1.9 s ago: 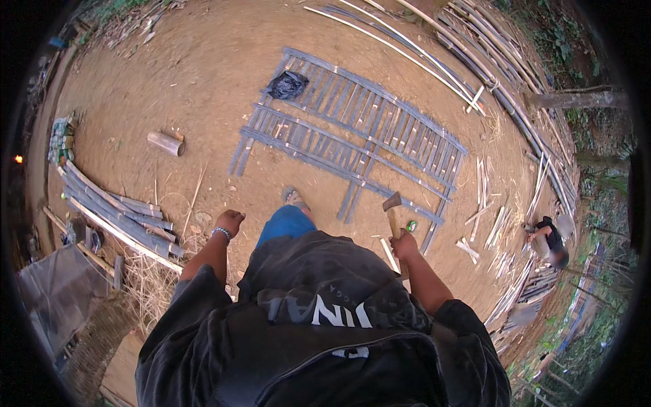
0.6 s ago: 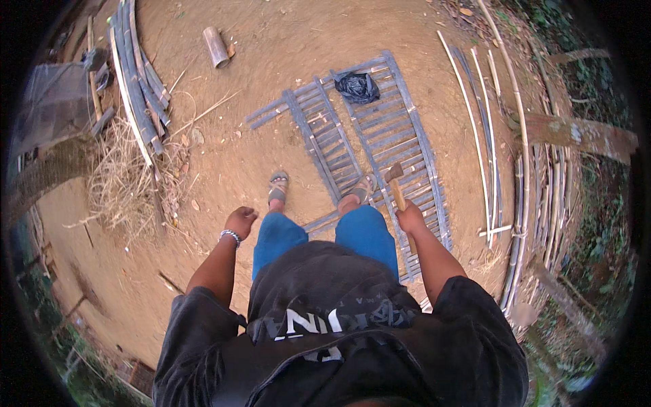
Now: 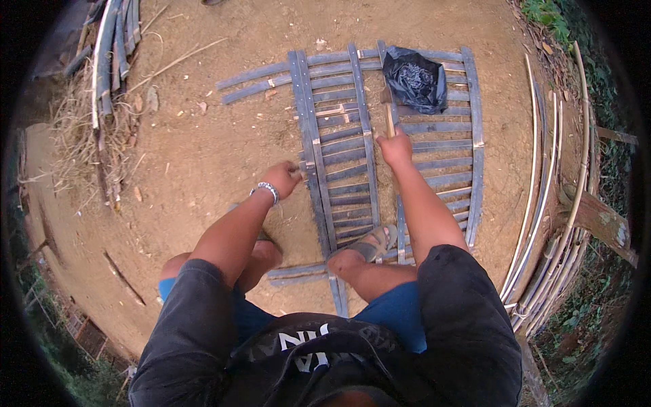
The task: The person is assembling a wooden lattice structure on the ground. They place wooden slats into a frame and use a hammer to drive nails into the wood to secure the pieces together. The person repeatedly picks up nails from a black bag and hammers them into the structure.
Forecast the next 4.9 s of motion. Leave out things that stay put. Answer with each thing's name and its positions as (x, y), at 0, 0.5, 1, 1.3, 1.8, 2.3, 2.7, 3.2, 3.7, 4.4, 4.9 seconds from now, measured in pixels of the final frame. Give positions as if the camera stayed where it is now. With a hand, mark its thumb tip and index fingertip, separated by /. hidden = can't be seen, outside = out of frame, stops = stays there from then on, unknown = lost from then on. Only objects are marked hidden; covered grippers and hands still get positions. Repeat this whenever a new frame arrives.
hatchet with wooden handle: (390, 117) (374, 105) (375, 100) (377, 103) (377, 103) (377, 103) (376, 103) (375, 103) (383, 111) (410, 57) (423, 54)
left hand: (303, 177)/(295, 172) (312, 135)/(292, 127) (306, 132)/(290, 123) (306, 134)/(290, 124) (308, 134)/(294, 126) (307, 135)/(292, 127) (307, 134)/(292, 126) (305, 135)/(288, 126) (336, 137)/(328, 126) (339, 180)/(334, 173) (334, 175)/(330, 167)
right hand: (375, 137)/(388, 132) (362, 121)/(382, 116) (361, 120)/(379, 114) (363, 122)/(375, 119) (364, 122)/(374, 120) (364, 123)/(373, 119) (364, 122)/(371, 118) (363, 122)/(371, 119) (374, 126)/(378, 124) (418, 75)/(420, 72) (426, 72)/(430, 68)

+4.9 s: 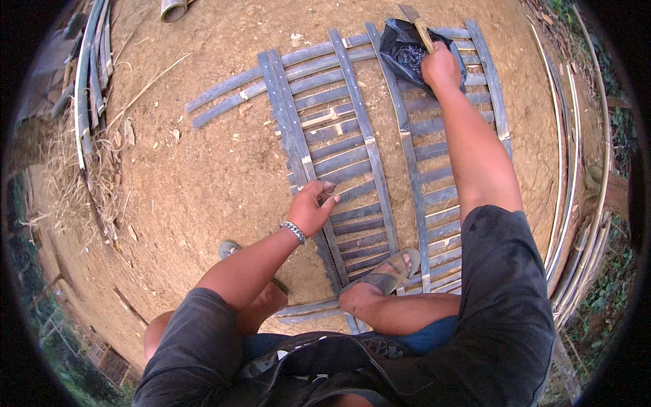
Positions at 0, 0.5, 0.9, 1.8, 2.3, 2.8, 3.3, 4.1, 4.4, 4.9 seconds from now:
hatchet with wooden handle: (423, 34) (428, 79) (392, 157) (395, 137) (390, 137) (387, 138) (389, 138) (374, 148) stops
small metal nail: hidden hidden (376, 188) (343, 130) (354, 118) (357, 121) (361, 123) stops
left hand: (336, 198)/(330, 188) (367, 173)/(360, 160) (377, 197)/(375, 188) (347, 132)/(341, 129) (357, 122)/(353, 119) (359, 123)/(356, 120) stops
right hand: (431, 54)/(434, 51) (410, 110)/(418, 104) (380, 188)/(387, 177) (371, 155)/(394, 154) (370, 157)/(393, 159) (369, 158)/(391, 159) (372, 157)/(392, 156) (371, 172)/(383, 155) stops

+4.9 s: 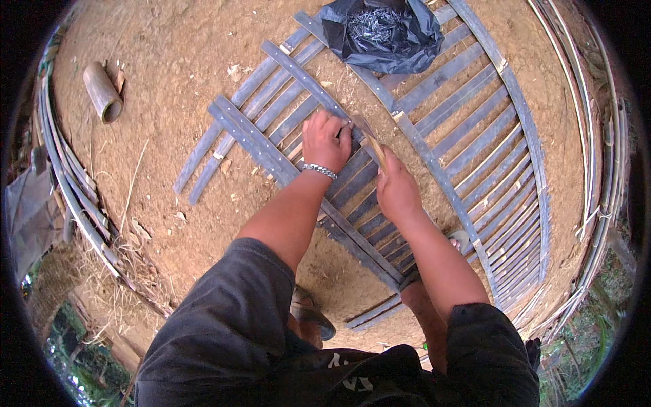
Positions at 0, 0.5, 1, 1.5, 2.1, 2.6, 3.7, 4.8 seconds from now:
hatchet with wooden handle: (371, 142) (373, 141) (391, 141) (397, 161) (426, 123) (436, 134) (396, 141) (455, 153)
left hand: (347, 127)/(342, 127) (349, 127)/(342, 128) (350, 128)/(344, 127) (336, 130)/(335, 113) (367, 149)/(374, 142) (409, 141)/(410, 129) (424, 153)/(424, 118) (431, 168)/(435, 135)
right hand: (382, 172)/(385, 147) (382, 170)/(386, 141) (391, 174)/(398, 145) (396, 198)/(406, 176) (396, 150)/(407, 141) (410, 170)/(415, 160) (416, 185)/(413, 158) (421, 193)/(455, 172)

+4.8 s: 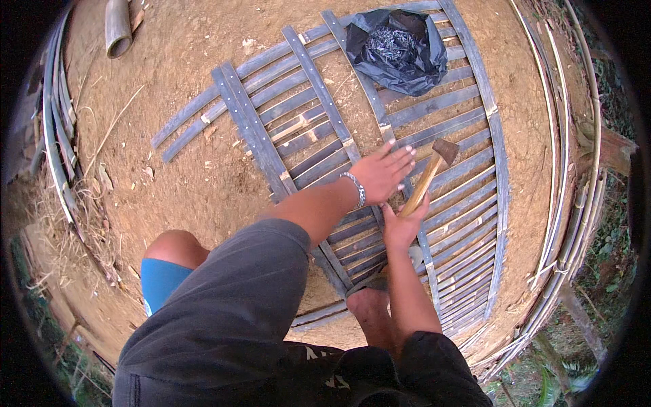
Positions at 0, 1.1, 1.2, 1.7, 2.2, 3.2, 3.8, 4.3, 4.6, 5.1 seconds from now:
hatchet with wooden handle: (427, 177) (380, 144) (387, 156) (371, 137) (380, 176) (378, 183) (382, 186) (364, 147) (370, 141) (453, 133)
left hand: (401, 184)/(412, 155) (398, 200)/(412, 170) (398, 201)/(412, 169) (394, 201)/(410, 170) (397, 202)/(413, 169) (396, 202)/(412, 170) (396, 202)/(412, 171) (394, 205)/(409, 173) (393, 200)/(410, 169) (394, 199)/(406, 170)
right hand: (386, 206)/(423, 195) (417, 155)/(399, 132) (417, 155)/(400, 133) (414, 156)/(394, 132) (415, 161)/(394, 140) (409, 161)/(389, 141) (413, 162)/(392, 144) (410, 160)/(395, 141) (408, 151)/(398, 133) (439, 174)/(441, 167)

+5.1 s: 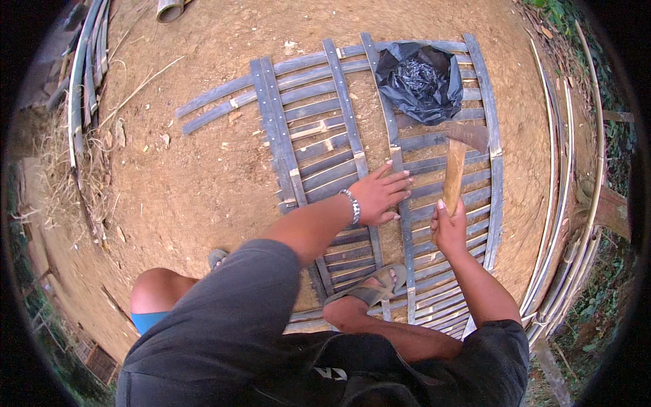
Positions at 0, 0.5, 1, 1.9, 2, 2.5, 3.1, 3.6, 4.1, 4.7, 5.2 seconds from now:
hatchet with wooden handle: (456, 166) (400, 150) (388, 168) (443, 158) (443, 158) (440, 157) (441, 150) (375, 143) (376, 154) (377, 144) (369, 151)
small metal nail: hidden hidden hidden hidden hidden hidden (264, 149) (275, 160) (271, 162) (331, 168) (328, 165)
left hand: (390, 218)/(406, 192) (300, 178)/(276, 168) (302, 176)/(275, 161) (403, 82)/(405, 74) (402, 78)/(403, 73) (420, 75)/(417, 73) (267, 157)/(264, 148) (277, 166)/(271, 155) (273, 169)/(271, 162) (330, 172)/(329, 168) (327, 171)/(327, 166)
right hand: (436, 202)/(440, 196) (386, 192)/(391, 190) (377, 207)/(381, 201) (414, 170)/(414, 173) (413, 170)/(413, 172) (412, 169)/(413, 172) (407, 166)/(414, 168) (342, 175)/(354, 174) (344, 186)/(356, 184) (352, 185)/(362, 179) (357, 190)/(362, 187)

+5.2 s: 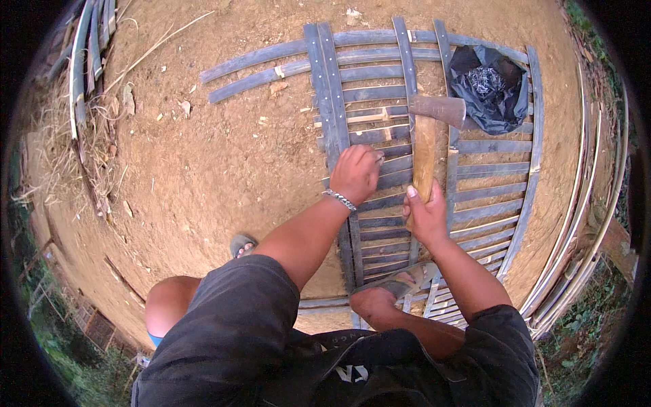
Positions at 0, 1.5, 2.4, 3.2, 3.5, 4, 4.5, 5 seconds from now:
hatchet with wooden handle: (426, 148) (425, 143) (398, 145) (394, 152) (395, 153) (410, 143) (401, 155) (391, 147)
small metal nail: (380, 156) (349, 148) (346, 139) stops
left hand: (378, 161)/(379, 156) (351, 149)/(346, 148) (348, 143)/(346, 140) (351, 141)/(348, 139) (349, 141)/(347, 138) (351, 143)/(347, 140) stops
right hand: (409, 188)/(413, 184) (410, 190)/(415, 182) (410, 187)/(411, 171) (413, 184)/(413, 162) (414, 184)/(413, 164) (423, 181)/(424, 163) (416, 185)/(416, 164) (416, 176)/(411, 155)

